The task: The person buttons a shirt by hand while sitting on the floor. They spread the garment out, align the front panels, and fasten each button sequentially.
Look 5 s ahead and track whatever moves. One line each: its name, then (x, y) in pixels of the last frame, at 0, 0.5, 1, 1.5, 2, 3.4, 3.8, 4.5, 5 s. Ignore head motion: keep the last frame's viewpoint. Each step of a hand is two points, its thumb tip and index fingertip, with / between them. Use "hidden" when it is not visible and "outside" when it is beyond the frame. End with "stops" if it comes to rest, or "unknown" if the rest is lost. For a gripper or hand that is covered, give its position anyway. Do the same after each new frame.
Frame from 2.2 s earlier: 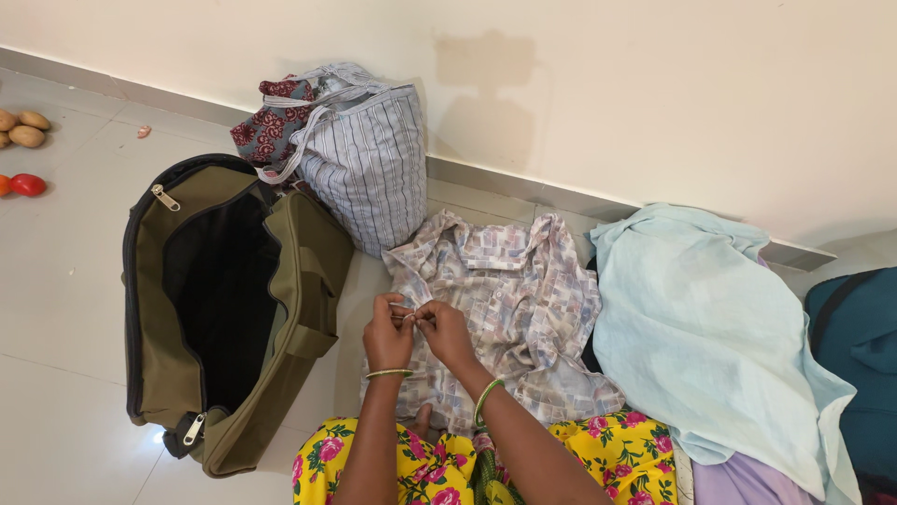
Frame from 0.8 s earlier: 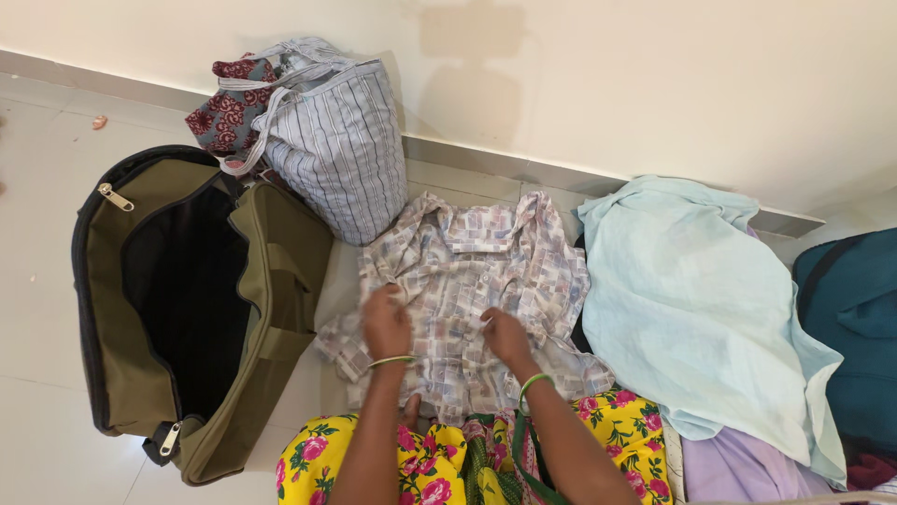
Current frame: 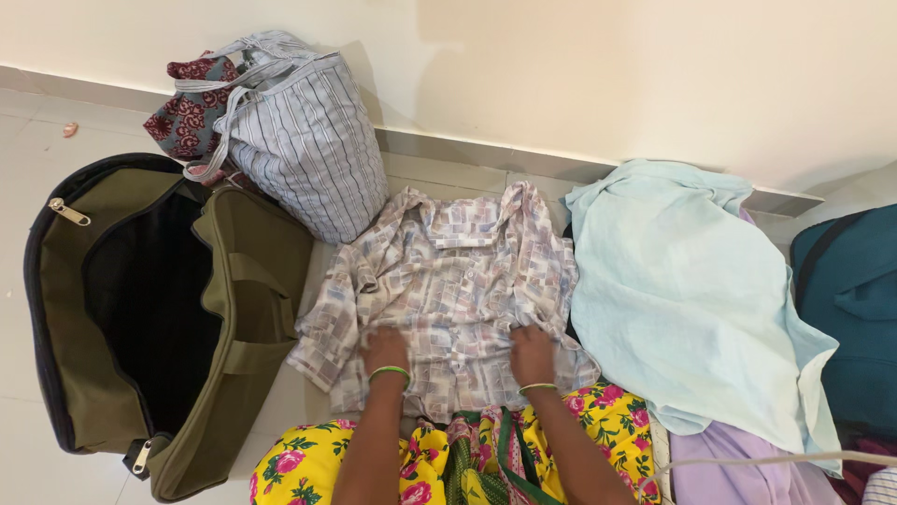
left hand: (397, 348)/(393, 329) (455, 393)/(447, 369) (444, 388)/(442, 380) (411, 364)/(411, 355) (358, 347)/(357, 347) (453, 358)/(450, 360) (452, 360)/(454, 364) (451, 359)/(449, 359) (451, 363)/(448, 360)
right hand: (517, 347)/(512, 338) (466, 395)/(469, 378) (460, 399)/(456, 379) (463, 403)/(463, 387) (486, 384)/(484, 369) (463, 373)/(464, 367) (457, 367)/(462, 360) stops

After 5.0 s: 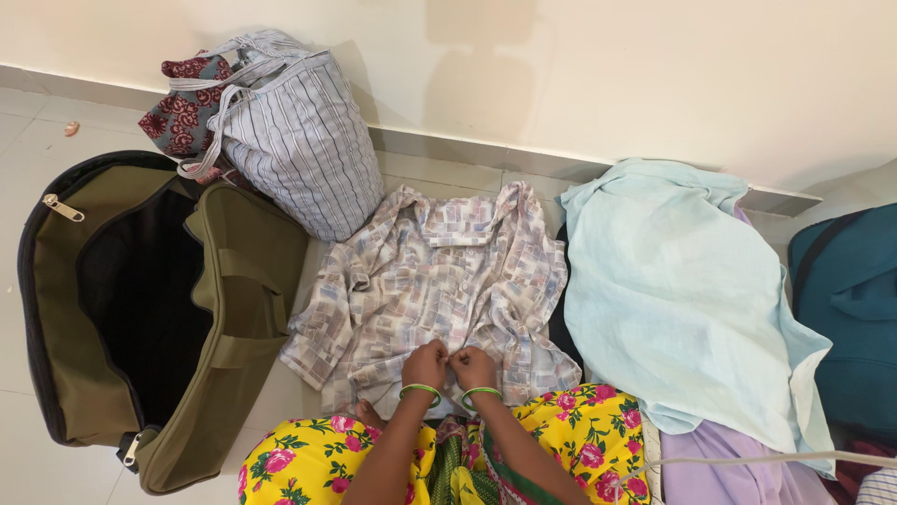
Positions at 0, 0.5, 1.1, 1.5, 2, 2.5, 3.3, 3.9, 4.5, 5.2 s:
left hand: (444, 359)/(442, 356) (444, 360)/(443, 356) (444, 360)/(449, 357) (447, 360)/(451, 355) (443, 358)/(450, 347) (416, 353)/(422, 339) (435, 342)/(440, 328) (440, 416)/(450, 392) (421, 353)/(426, 340) (454, 335)/(452, 328)
right hand: (450, 358)/(456, 361) (452, 359)/(454, 360) (457, 367)/(457, 345) (457, 363)/(458, 353) (469, 351)/(459, 332) (465, 358)/(475, 351) (470, 358)/(464, 346) (509, 346)/(500, 334) (491, 344)/(484, 327) (471, 354)/(468, 350)

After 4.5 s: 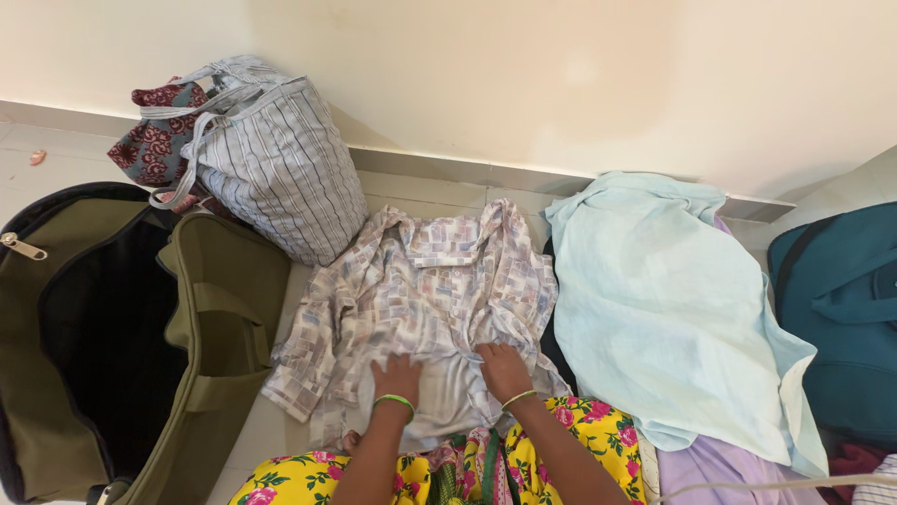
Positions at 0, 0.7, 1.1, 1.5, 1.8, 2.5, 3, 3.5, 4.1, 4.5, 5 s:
left hand: (412, 377)/(416, 364) (445, 357)/(443, 350) (451, 345)/(446, 346) stops
right hand: (483, 366)/(476, 348) (463, 378)/(461, 374) (457, 379)/(453, 373) (457, 361)/(459, 358) (457, 349)/(459, 341) (457, 348)/(459, 348) (457, 350)/(460, 352) (455, 349)/(459, 349) stops

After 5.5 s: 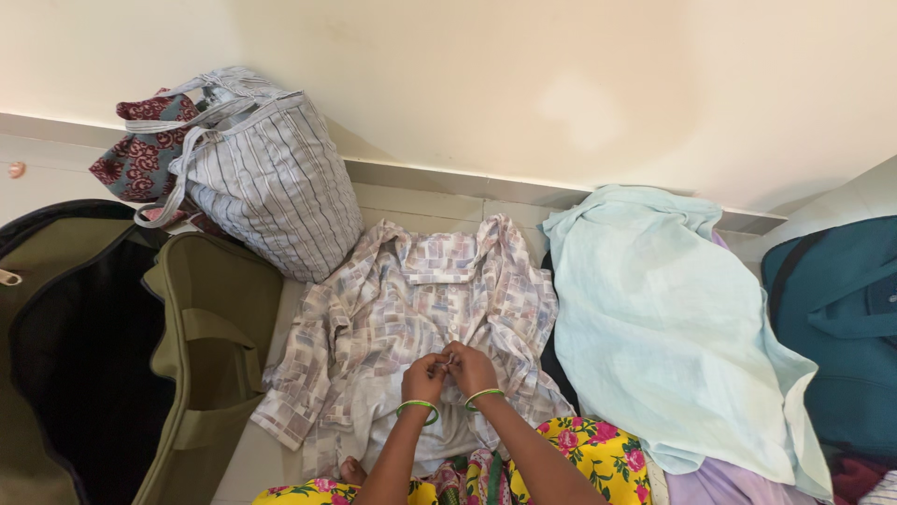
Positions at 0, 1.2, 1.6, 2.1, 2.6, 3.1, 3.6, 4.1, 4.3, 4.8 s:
pastel patterned button-up shirt: (428, 342) (425, 345) (434, 351) (429, 345) (430, 350) (432, 355) (433, 362) stops
left hand: (444, 368)/(446, 361) (338, 359)/(323, 344) (414, 396)/(423, 375) (430, 366)/(428, 357) (445, 413)/(455, 389) (463, 460)/(460, 431) outside outside outside outside
right hand: (448, 367)/(448, 353) (499, 367)/(499, 360) (481, 417)/(467, 392) (487, 417)/(480, 384) (495, 430)/(488, 389) (497, 441)/(492, 401) (498, 434)/(495, 409) (506, 443)/(501, 417) (505, 443)/(499, 419) (499, 436)/(490, 414)

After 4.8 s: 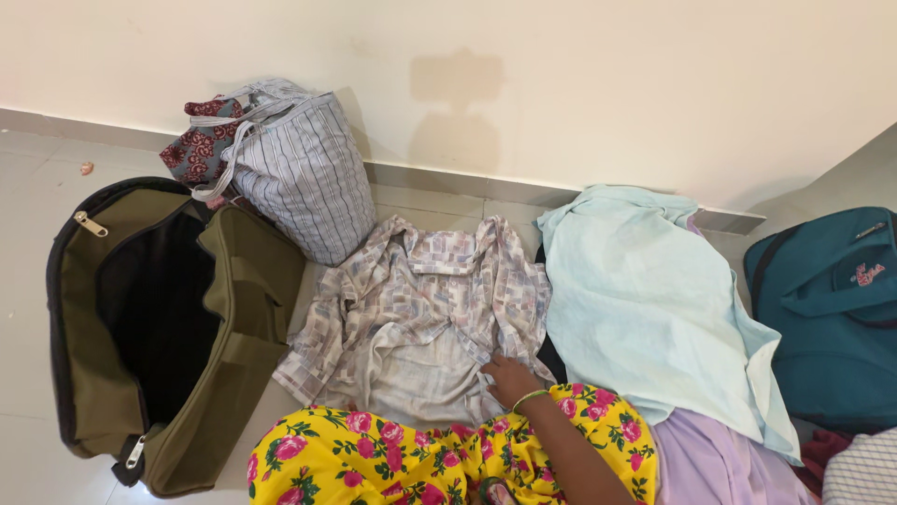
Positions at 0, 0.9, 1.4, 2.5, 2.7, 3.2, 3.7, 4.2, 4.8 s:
pastel patterned button-up shirt: (432, 327) (437, 324) (435, 335) (436, 307) (435, 311) (439, 317) (441, 308) stops
left hand: (487, 478)/(489, 474) (406, 354)/(412, 319) (429, 356)/(427, 342) (466, 385)/(466, 357) (468, 381)/(466, 355) (442, 387)/(452, 344) (423, 337)/(417, 327) (450, 338)/(447, 338) (453, 339)/(449, 339)
right hand: (490, 390)/(483, 372) (493, 359)/(488, 330) (487, 356)/(487, 341) (469, 221)/(472, 180) (465, 230)/(465, 200) (502, 339)/(488, 310) (474, 346)/(473, 333) (464, 361)/(465, 355) (459, 345)/(462, 344)

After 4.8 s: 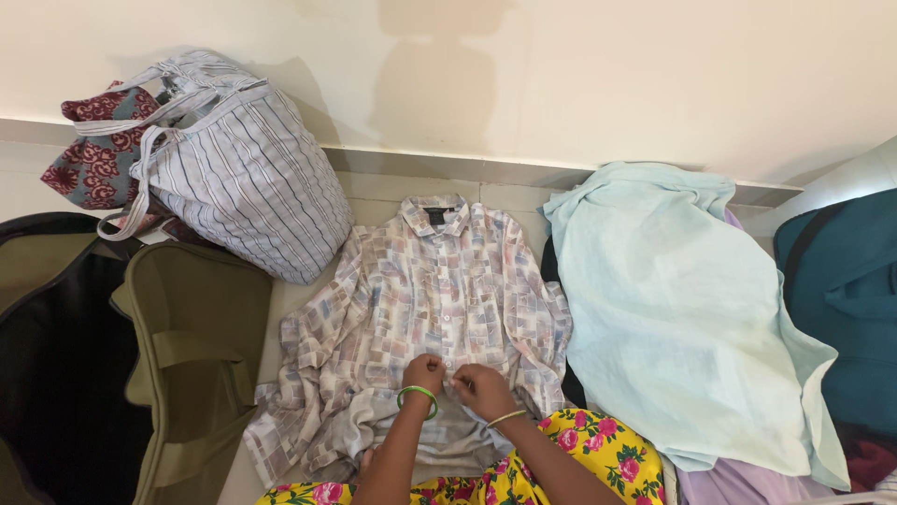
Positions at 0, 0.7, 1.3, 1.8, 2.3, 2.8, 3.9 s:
right hand: (454, 385)/(458, 383) (450, 367)/(454, 363) stops

